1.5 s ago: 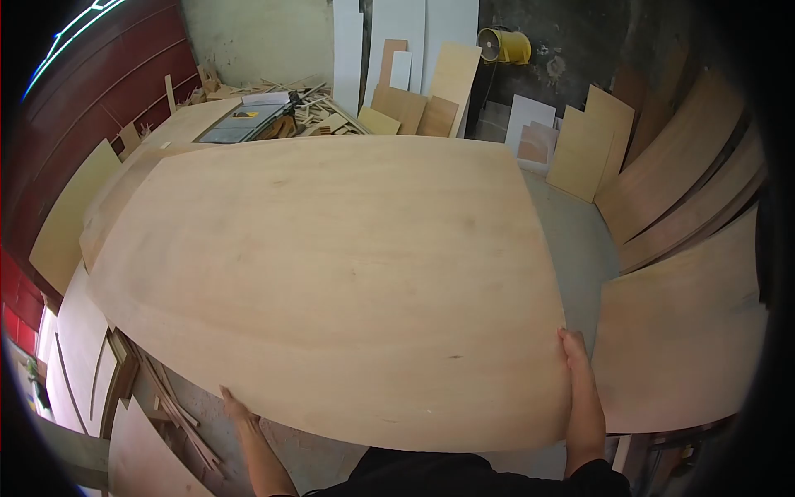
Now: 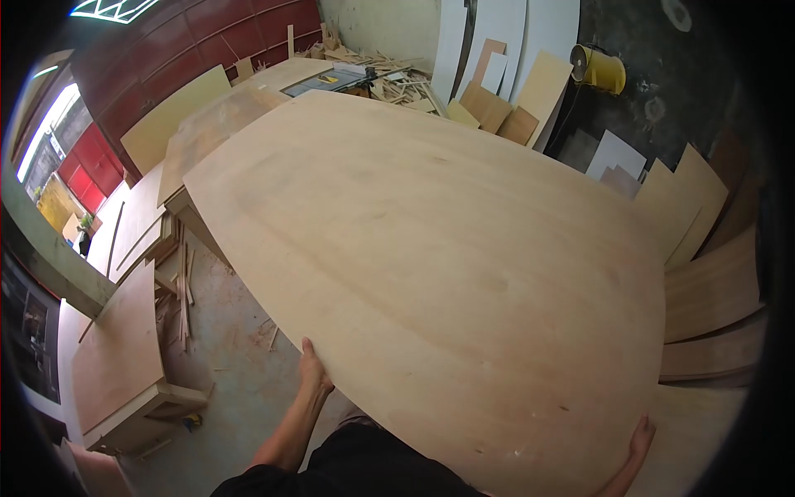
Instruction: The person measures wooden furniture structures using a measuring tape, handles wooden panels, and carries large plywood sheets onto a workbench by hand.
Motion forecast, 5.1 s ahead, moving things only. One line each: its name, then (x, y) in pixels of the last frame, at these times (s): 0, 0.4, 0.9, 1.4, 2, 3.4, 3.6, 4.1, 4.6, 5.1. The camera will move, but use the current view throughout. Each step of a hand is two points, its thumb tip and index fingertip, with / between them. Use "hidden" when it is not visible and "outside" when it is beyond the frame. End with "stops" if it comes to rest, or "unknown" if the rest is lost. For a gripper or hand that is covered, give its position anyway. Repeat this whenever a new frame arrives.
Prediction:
large plywood sheet: (429, 230) (428, 206) (427, 204) (407, 212) (391, 202) (334, 163) (325, 155) (332, 150) (364, 143) (360, 130)
left hand: (306, 339)/(322, 336) (316, 291)/(329, 289) (298, 263)/(307, 264) (290, 265)/(300, 265) (292, 274)/(289, 268) (266, 221)/(264, 219) (263, 213)/(260, 212) (297, 284)/(310, 285) (333, 332)/(332, 335) (328, 324)/(325, 329)
right hand: (648, 410)/(642, 417) (650, 414)/(647, 420) (642, 419)/(639, 419) (631, 432)/(631, 433) (613, 430)/(613, 429) (489, 340)/(497, 341) (456, 313)/(464, 313) (435, 301)/(440, 299) (486, 274)/(468, 280) (497, 224)/(503, 225)

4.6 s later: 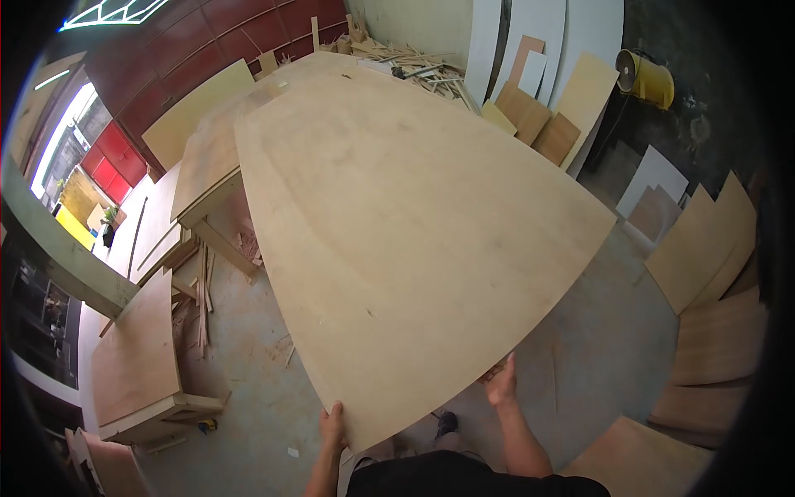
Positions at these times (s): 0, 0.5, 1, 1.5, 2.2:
large plywood sheet: (379, 186) (376, 163) (356, 143) (330, 126) (322, 108)
left hand: (337, 403)/(337, 402) (333, 393)/(331, 394) (305, 329)/(304, 339) (280, 268)/(278, 279) (263, 214)/(261, 224)
right hand: (508, 354)/(488, 356) (531, 292)/(538, 288) (479, 239)/(493, 237) (427, 187)/(432, 189) (381, 151)/(390, 150)

